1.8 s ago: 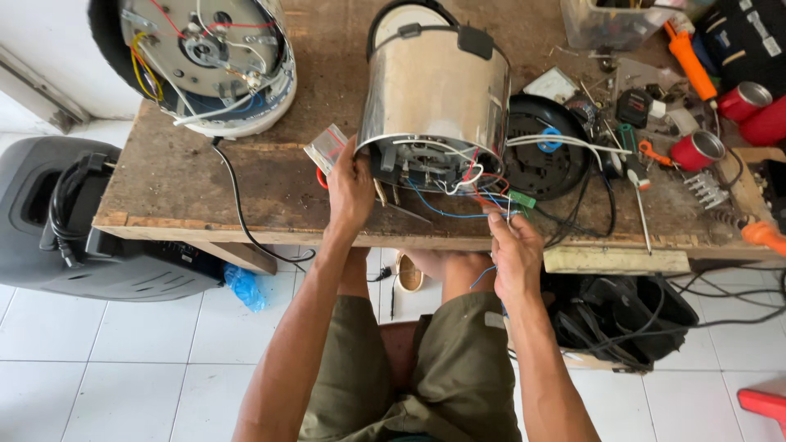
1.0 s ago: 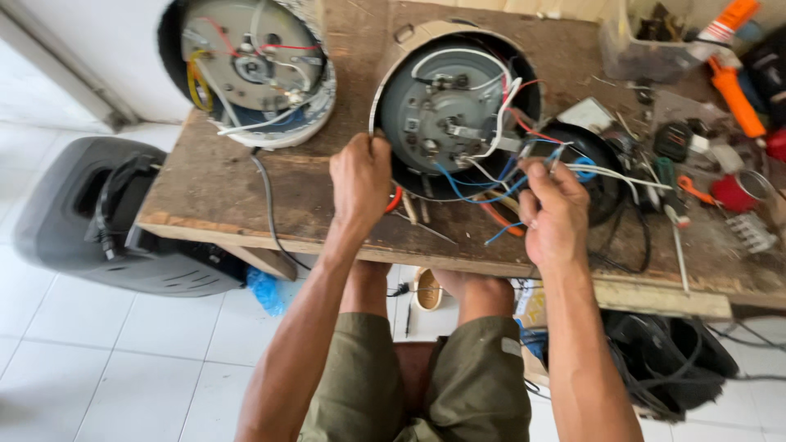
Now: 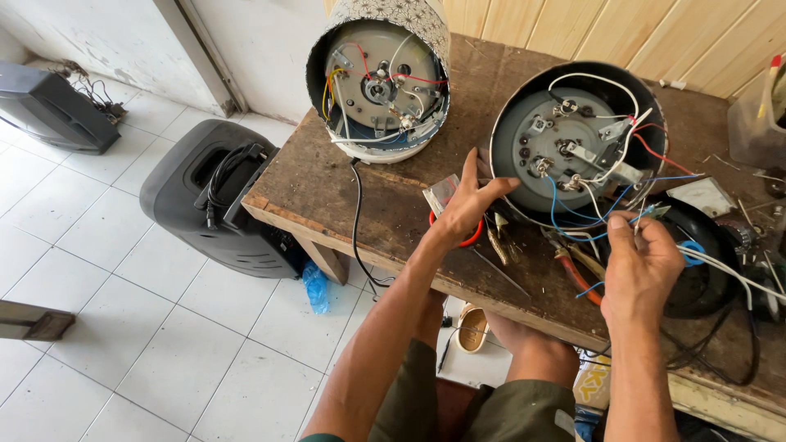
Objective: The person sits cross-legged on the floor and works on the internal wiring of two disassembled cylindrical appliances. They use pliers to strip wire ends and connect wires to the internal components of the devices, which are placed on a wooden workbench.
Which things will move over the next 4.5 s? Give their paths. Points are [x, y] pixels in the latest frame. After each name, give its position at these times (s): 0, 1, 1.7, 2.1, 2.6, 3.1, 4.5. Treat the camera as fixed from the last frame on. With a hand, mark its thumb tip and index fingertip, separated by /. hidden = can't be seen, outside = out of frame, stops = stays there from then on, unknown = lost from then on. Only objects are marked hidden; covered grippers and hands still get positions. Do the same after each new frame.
stainless steel rice cooker body: [577, 147] [569, 153] [549, 148] [541, 145] [546, 146] [555, 150] [570, 151]
short blue wire with metal tip: [592, 287] [582, 306] [562, 336] [552, 352] [551, 330] [536, 314] [540, 305]
long blue wire: [559, 228] [537, 234] [493, 250] [525, 244] [529, 252] [531, 247] [524, 243]
left hand: [515, 179]/[473, 147] [510, 181]/[491, 146] [481, 172]/[483, 163] [475, 172]/[477, 176] [478, 177]/[479, 173] [486, 173]/[486, 163] [489, 183]/[470, 152]
right hand: [617, 220]/[614, 217] [594, 235]/[594, 228] [507, 295]/[507, 289] [563, 296]/[566, 283] [591, 281]/[588, 260] [584, 282]/[575, 265] [571, 243]/[561, 261]

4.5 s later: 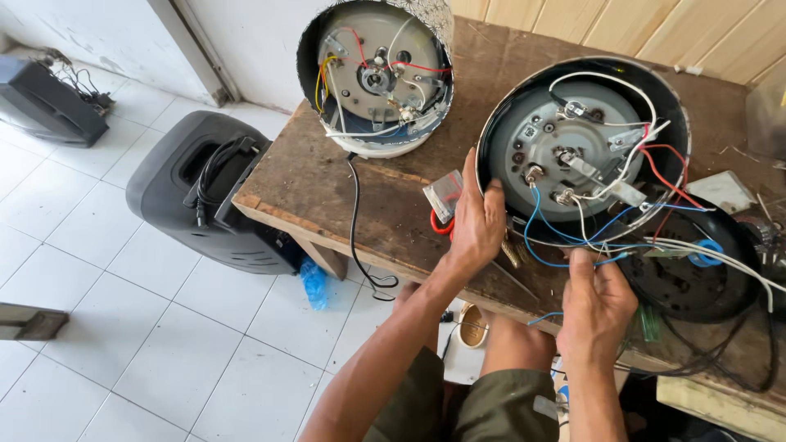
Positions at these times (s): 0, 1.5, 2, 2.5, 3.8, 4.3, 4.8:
short blue wire with metal tip: [548, 316] [571, 314] [557, 331] [577, 343] [569, 371] [558, 370] [555, 366]
small thermal fuse with bare leads: hidden hidden hidden [677, 314] [614, 322] [608, 323] [602, 320]
long blue wire: [531, 249] [545, 217] [556, 260] [549, 264] [540, 267] [530, 265] [527, 266]
left hand: [493, 185]/[472, 150] [556, 252]/[561, 245] [566, 246]/[571, 233] [564, 242]/[569, 230] [541, 238]/[561, 232] [529, 239]/[550, 231] [522, 238]/[546, 231]
right hand: [581, 250]/[571, 269] [595, 234]/[584, 246] [606, 275]/[589, 270] [638, 306]/[634, 292] [587, 323]/[576, 327] [582, 327]/[576, 324] [576, 321]/[572, 322]

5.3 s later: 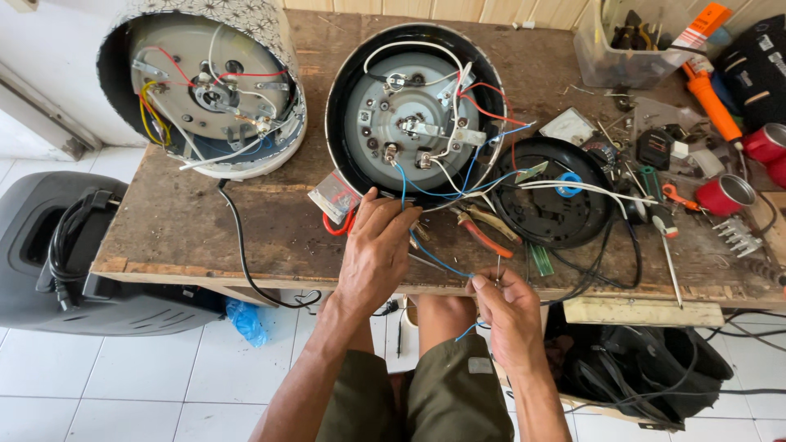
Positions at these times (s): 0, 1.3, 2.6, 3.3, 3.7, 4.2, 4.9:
stainless steel rice cooker body: [415, 114] [444, 97] [457, 95] [459, 93] [454, 93] [460, 99] [459, 109]
short blue wire with metal tip: [472, 327] [488, 306] [450, 304] [462, 295] [463, 283] [464, 268] [443, 220]
small thermal fuse with bare leads: [499, 270] [504, 252] [469, 237] hidden hidden [502, 215] hidden
long blue wire: [420, 244] [462, 201] [455, 159] [449, 149] [442, 148] [451, 149] [433, 137]
left hand: [403, 221]/[420, 210] [432, 201]/[428, 161] [456, 225]/[453, 224] [455, 221]/[453, 220] [449, 221]/[447, 224] [439, 219]/[440, 217] [401, 202]/[399, 205]
right hand: [477, 279]/[475, 279] [478, 257]/[476, 257] [467, 257]/[458, 244] [470, 243]/[465, 230] [458, 225]/[453, 228] [491, 223]/[475, 214] [480, 226]/[484, 219]

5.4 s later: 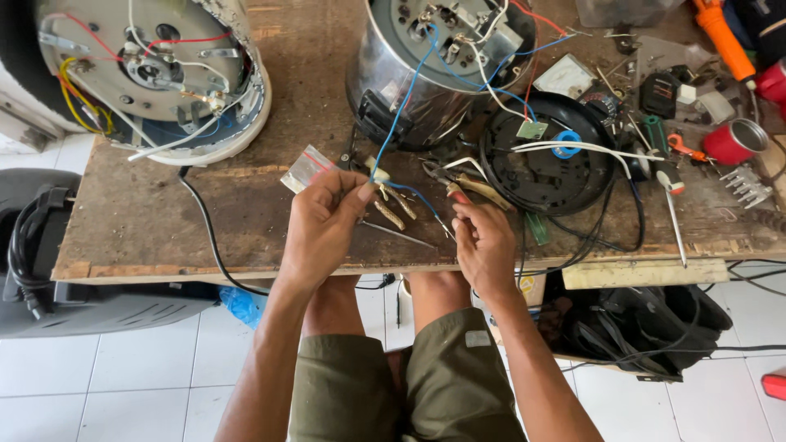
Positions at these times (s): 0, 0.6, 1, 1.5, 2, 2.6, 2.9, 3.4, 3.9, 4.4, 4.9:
short blue wire with metal tip: [420, 196] [420, 196] [420, 196] [408, 192] [409, 177] [371, 296] [377, 305] [252, 219] [270, 197] stops
pliers with worn tan handles: [386, 196] [386, 196] [386, 196] [386, 196] [386, 196] [386, 196] [386, 196] [366, 189] stops
thin metal needle file: [398, 235] [398, 235] [398, 235] [398, 235] [398, 235] [398, 235] [398, 235] [398, 235] [398, 235] [366, 247] [373, 234]
small thermal fuse with bare leads: hidden hidden hidden hidden hidden hidden hidden [403, 196] [404, 186] [357, 270] [338, 253]
long blue wire: [402, 107] [435, 110] [489, 64] stops
left hand: [368, 185]/[372, 190] [398, 206]/[398, 208] [391, 219]/[392, 217] [353, 322]/[355, 325] [349, 305]/[352, 297] [369, 306]/[375, 305] [371, 311]/[372, 312] [300, 232]/[312, 224] [304, 229]/[301, 208] [342, 243]/[344, 231] [337, 258]/[340, 243]
right hand: [457, 219]/[453, 208] [480, 230]/[474, 222] [485, 232]/[478, 224] [426, 210]/[426, 193] [428, 198]/[426, 198] [379, 298]/[371, 271] [389, 305]/[387, 297] [387, 231]/[392, 216] [414, 196]/[418, 197] [361, 271]/[366, 250] [402, 257]/[392, 245]

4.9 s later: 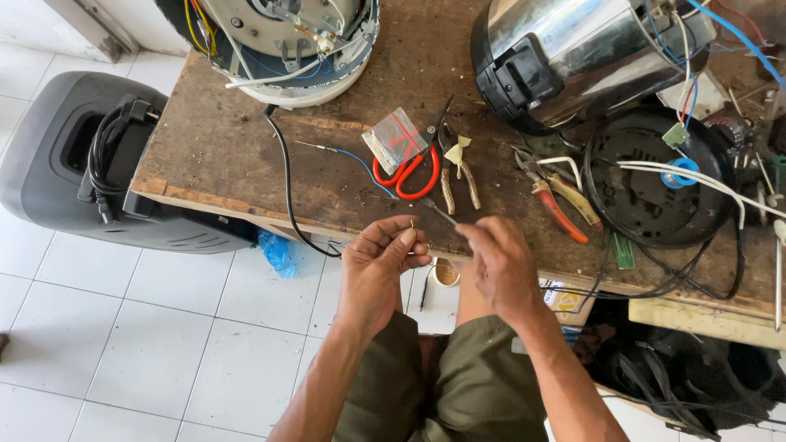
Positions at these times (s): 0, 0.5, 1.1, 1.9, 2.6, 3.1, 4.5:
pliers with worn tan handles: [456, 165] [456, 165] [456, 165] [456, 165] [456, 165] [456, 165] [497, 195]
thin metal needle file: [445, 216] [478, 189] stops
small thermal fuse with bare leads: [411, 228] [440, 243] [449, 250] [458, 251] [465, 249] [459, 258] [426, 231]
left hand: [411, 234]/[414, 219] [438, 242]/[435, 230] [443, 255]/[442, 262] [457, 261]/[451, 264] [455, 264]/[461, 273] [454, 271]/[448, 271] [422, 241]/[426, 231]
right hand: [468, 247]/[461, 232] [451, 234]/[444, 229] [456, 237]/[451, 246] [465, 243]/[462, 247] [474, 242]/[471, 247] [465, 245]/[464, 252] [504, 201]/[506, 189]

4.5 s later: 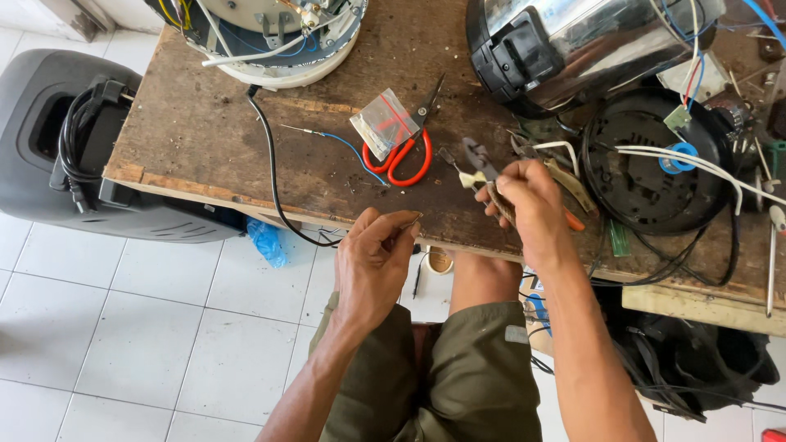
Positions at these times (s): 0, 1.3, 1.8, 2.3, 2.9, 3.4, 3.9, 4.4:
short blue wire with metal tip: [344, 141] [344, 141] [335, 146] [357, 219] [396, 255] [473, 295] [401, 259] [480, 276]
pliers with worn tan handles: [490, 180] [443, 205] [461, 208] stops
small thermal fuse with bare leads: [416, 219] hidden hidden hidden [461, 276] [468, 278] [467, 273] hidden
left hand: [412, 229]/[416, 219] [390, 229]/[396, 224] [357, 222]/[362, 220] [420, 221]/[430, 220] [444, 276]/[451, 277] [448, 274]/[447, 280] [451, 273]/[461, 277] [458, 259]/[467, 257]
right hand: [497, 186]/[499, 175] [427, 210]/[455, 181] [379, 183]/[383, 179] [433, 233]/[437, 229] [461, 279]/[463, 295] [479, 298]/[481, 293] [472, 275]/[473, 278] [490, 277]/[486, 280]

